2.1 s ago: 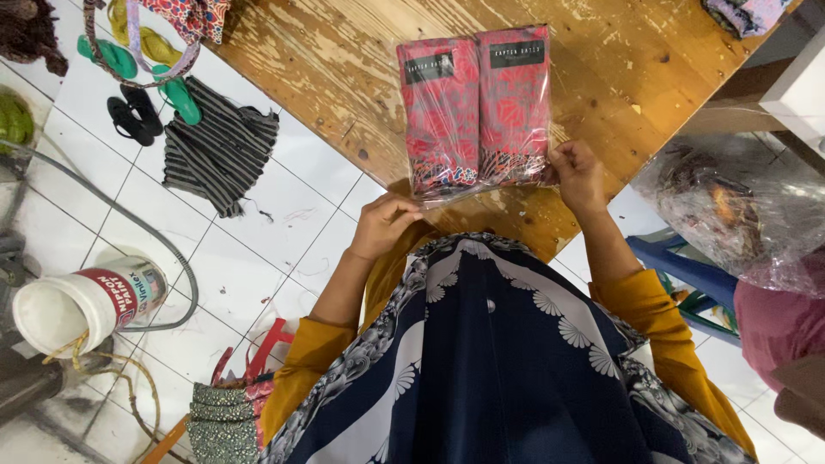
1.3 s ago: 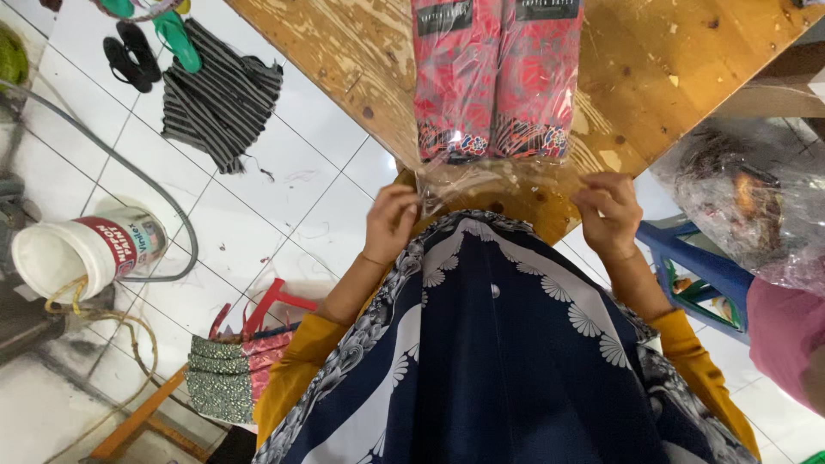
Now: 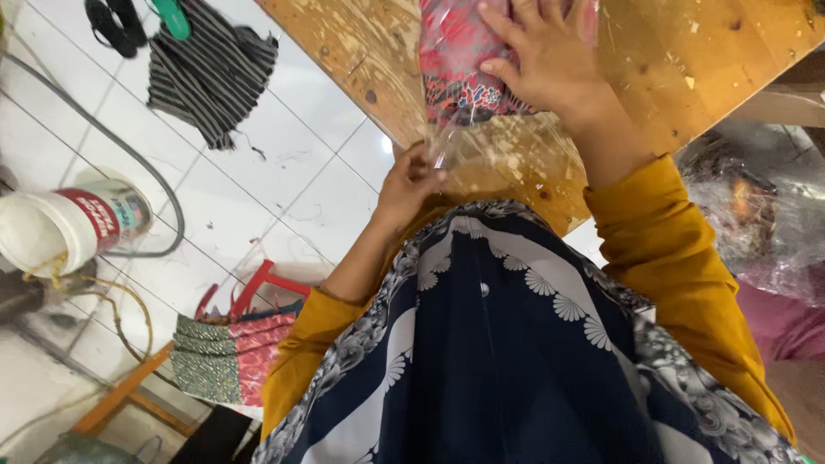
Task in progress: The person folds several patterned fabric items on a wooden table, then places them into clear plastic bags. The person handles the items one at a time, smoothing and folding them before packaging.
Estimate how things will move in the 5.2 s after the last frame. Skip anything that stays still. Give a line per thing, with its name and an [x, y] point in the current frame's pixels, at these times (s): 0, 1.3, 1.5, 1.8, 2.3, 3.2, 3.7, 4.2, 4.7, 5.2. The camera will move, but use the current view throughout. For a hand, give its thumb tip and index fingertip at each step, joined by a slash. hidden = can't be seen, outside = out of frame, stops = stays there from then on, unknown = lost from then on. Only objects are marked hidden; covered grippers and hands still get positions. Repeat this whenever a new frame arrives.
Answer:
clear plastic pack of folded pink bags: [496, 52] [474, 42] [476, 46] [483, 44] [478, 48] [479, 88] [478, 89] [473, 92] [478, 101] [507, 99]
left hand: [438, 174]/[434, 155] [410, 190]/[420, 178] [413, 191]/[420, 184] [411, 185]/[415, 179] [411, 185]/[411, 183] [409, 176]/[415, 175] [405, 142]/[412, 150] [396, 143]/[403, 151] [407, 149]/[403, 140] [433, 155]/[427, 141]
right hand: [484, 65]/[487, 12] [559, 197]/[556, 180] [568, 198]/[573, 184] [568, 187]/[569, 174] [546, 188]/[550, 181] [557, 176]/[553, 174] [555, 145]/[555, 149] [545, 147]/[546, 150] [550, 153]/[553, 154] [552, 171]/[583, 135]

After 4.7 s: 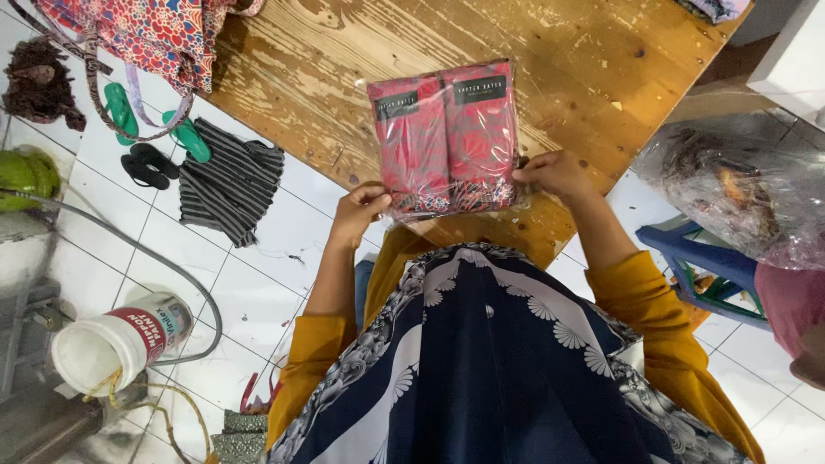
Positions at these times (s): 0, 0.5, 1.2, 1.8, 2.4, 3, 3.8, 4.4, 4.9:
clear plastic pack of folded pink bags: [445, 142] [465, 136] [513, 92] outside outside outside hidden hidden hidden
pink and orange patchwork tote bag: [155, 34] [155, 34] [155, 34] [155, 34] [155, 34] [155, 34] [155, 34] outside [327, 19]
left hand: [388, 196]/[385, 188] [411, 196]/[405, 185] [413, 92]/[397, 63] outside outside outside [220, 24]/outside outside [229, 86]/[221, 67]
right hand: [522, 175]/[526, 176] [518, 192]/[538, 154] [551, 127]/[568, 101] [483, 70]/[509, 33] [430, 47]/[450, 16] [446, 50]/[466, 17] [306, 7]/outside outside [509, 167]/[510, 141]

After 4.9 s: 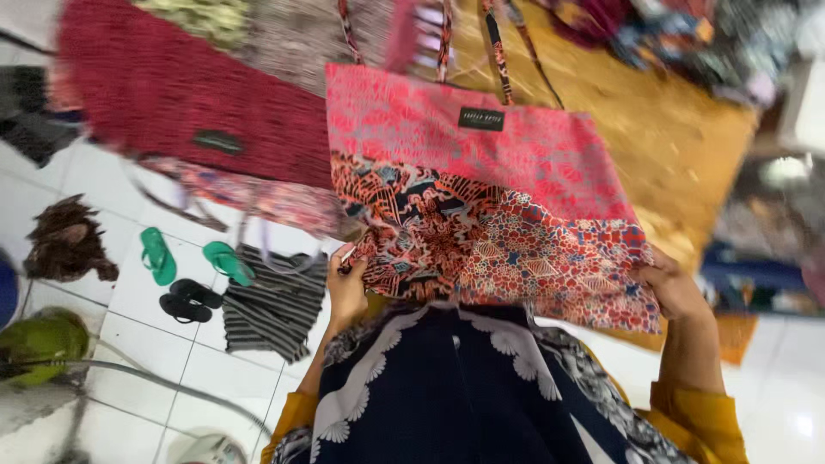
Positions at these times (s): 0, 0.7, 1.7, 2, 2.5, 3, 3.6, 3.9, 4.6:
pink and orange patchwork tote bag: [480, 200] [584, 227] [576, 220] [571, 242] [569, 223] [566, 240] [608, 234] [611, 249] [552, 203]
left hand: [362, 252]/[352, 238] [561, 293]/[574, 257] [478, 241]/[472, 223] [499, 79]/[482, 60] [472, 146]/[489, 119] [505, 182]/[492, 143] [459, 325]/[470, 295] [469, 301]/[473, 294] [444, 163]/[433, 180]
right hand: [631, 269]/[621, 246] [495, 162]/[471, 108] [607, 244]/[604, 213] [663, 201]/[669, 197] [668, 192]/[673, 184] [653, 199]/[672, 176] [672, 325]/[668, 313] [709, 316]/[709, 313] [661, 183]/[664, 184]

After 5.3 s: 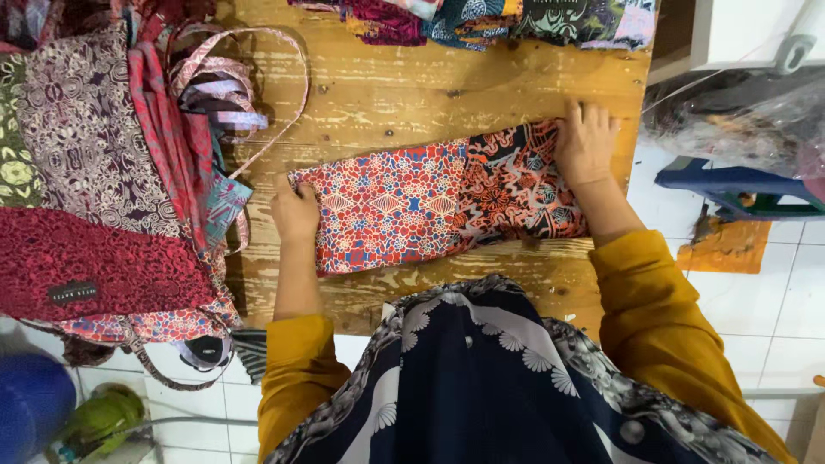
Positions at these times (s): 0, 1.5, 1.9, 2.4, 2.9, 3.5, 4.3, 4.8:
pink and orange patchwork tote bag: [445, 196] [379, 198] [400, 200] [402, 207] [421, 239] [393, 215] [391, 206] [397, 207]
left hand: [302, 185]/[288, 171] [372, 334]/[365, 322] [408, 330]/[408, 322] [410, 319]/[407, 322] [405, 337]/[397, 330] [408, 315]/[400, 301] [389, 278]/[384, 276] [421, 319]/[408, 292]
right hand: [563, 121]/[571, 96] [385, 197]/[370, 167] [394, 250]/[377, 224] [426, 321]/[399, 295] [468, 326]/[441, 308] [435, 264]/[438, 257] [461, 247]/[476, 224] [459, 279]/[446, 250]

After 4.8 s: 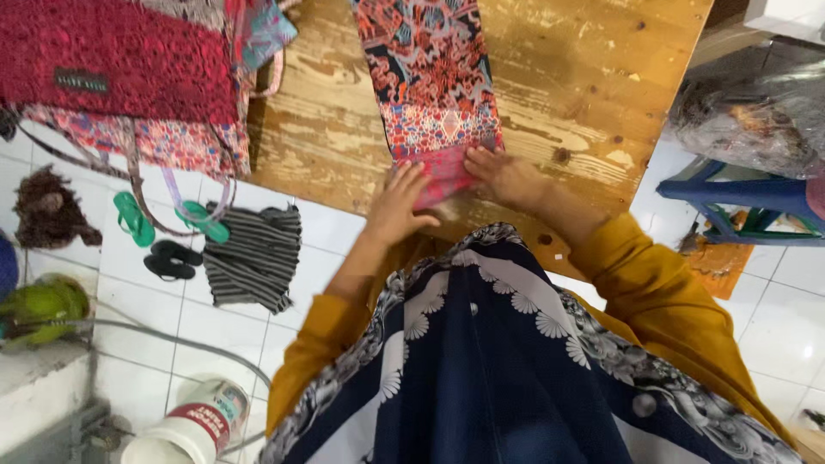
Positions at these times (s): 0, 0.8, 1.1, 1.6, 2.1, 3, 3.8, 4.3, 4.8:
pink and orange patchwork tote bag: [434, 97] [443, 102] [445, 111] [446, 110] [440, 121] [450, 143] stops
left hand: [432, 216]/[427, 180] [407, 171]/[401, 160] [412, 169]/[395, 161] [420, 173]/[456, 138] [406, 170]/[451, 109] [417, 166]/[398, 119] [426, 155]/[431, 136] [433, 148]/[431, 125] [434, 140]/[426, 125]
right hand: [472, 196]/[466, 165] [492, 163]/[497, 150] [489, 159]/[507, 124] [469, 90]/[469, 28] [464, 72]/[458, 58] [486, 115]/[463, 100] [461, 146]/[468, 142] [473, 125]/[464, 91] [472, 114]/[467, 72]

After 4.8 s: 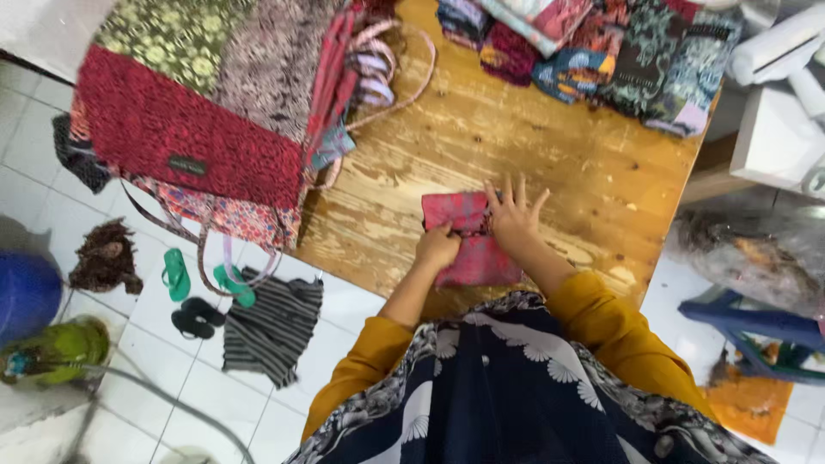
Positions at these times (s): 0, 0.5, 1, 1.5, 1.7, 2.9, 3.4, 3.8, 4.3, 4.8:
pink and orange patchwork tote bag: [472, 237] [460, 257] [476, 270] [471, 266] [472, 288] [473, 255] [479, 258] [487, 262] stops
left hand: [456, 235]/[450, 221] [433, 242]/[450, 245] [441, 283]/[432, 263] [444, 274]/[423, 259] [446, 287]/[437, 272] [459, 279]/[457, 256] [456, 269]/[467, 248] [456, 258]/[468, 234] [460, 272]/[461, 264] [467, 273]/[464, 265]
right hand: [492, 218]/[489, 185] [486, 273]/[490, 247] [513, 297]/[495, 275] [499, 289]/[492, 267] [505, 291]/[489, 253] [484, 243]/[477, 208] [494, 260]/[490, 243] [508, 264]/[502, 245] [512, 245]/[511, 229] [517, 245]/[517, 216]

